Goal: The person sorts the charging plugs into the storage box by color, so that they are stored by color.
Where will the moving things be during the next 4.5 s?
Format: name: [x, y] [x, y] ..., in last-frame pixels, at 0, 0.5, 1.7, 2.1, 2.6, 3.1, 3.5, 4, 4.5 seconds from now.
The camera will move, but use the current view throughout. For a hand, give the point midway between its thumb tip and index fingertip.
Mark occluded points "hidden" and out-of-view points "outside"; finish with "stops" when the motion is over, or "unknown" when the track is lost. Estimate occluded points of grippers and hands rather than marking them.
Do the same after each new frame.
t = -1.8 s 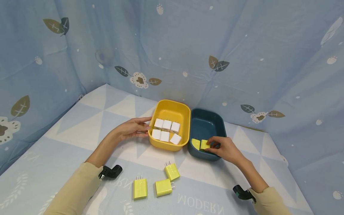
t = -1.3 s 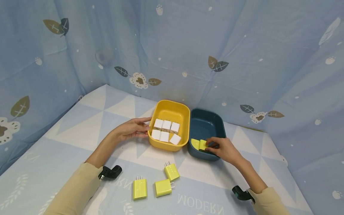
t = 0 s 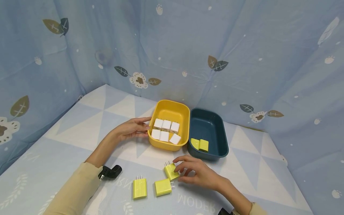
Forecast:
yellow charging plug: [171, 171] [171, 172] [178, 172] [191, 164] [210, 150] [215, 143] [214, 145] [213, 146] [213, 147]
right hand: [175, 178] [173, 180] [180, 179] [193, 171] [213, 158] [216, 149] [215, 149] [213, 151] [212, 152]

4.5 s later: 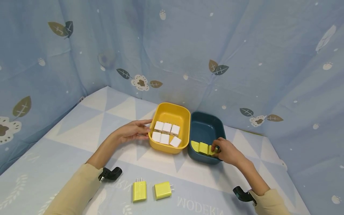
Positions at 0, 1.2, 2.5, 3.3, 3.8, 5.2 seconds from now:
yellow charging plug: [163, 191] [163, 191] [161, 191] [175, 181] [186, 171] [198, 136]
right hand: [212, 155] [169, 184] [155, 195] [170, 187] [183, 177] [197, 139]

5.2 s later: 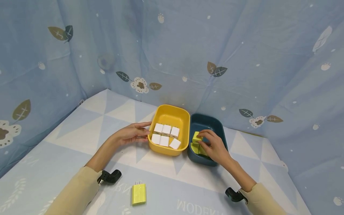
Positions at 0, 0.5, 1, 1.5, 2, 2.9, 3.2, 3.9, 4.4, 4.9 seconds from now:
yellow charging plug: [139, 194] [139, 194] [139, 194] [139, 194] [139, 194] [139, 194] [139, 194] [139, 194] [150, 188] [170, 179]
right hand: [197, 141] [194, 138] [194, 141] [193, 141] [189, 144] [144, 193] [139, 198] [141, 202] [151, 195] [171, 186]

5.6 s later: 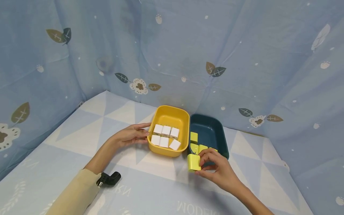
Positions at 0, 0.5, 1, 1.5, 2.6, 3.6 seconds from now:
yellow charging plug: [194, 162] [206, 147] [207, 140] [205, 138] [202, 139] [202, 139]
right hand: [197, 170] [207, 153] [208, 144] [206, 142] [204, 143] [202, 142]

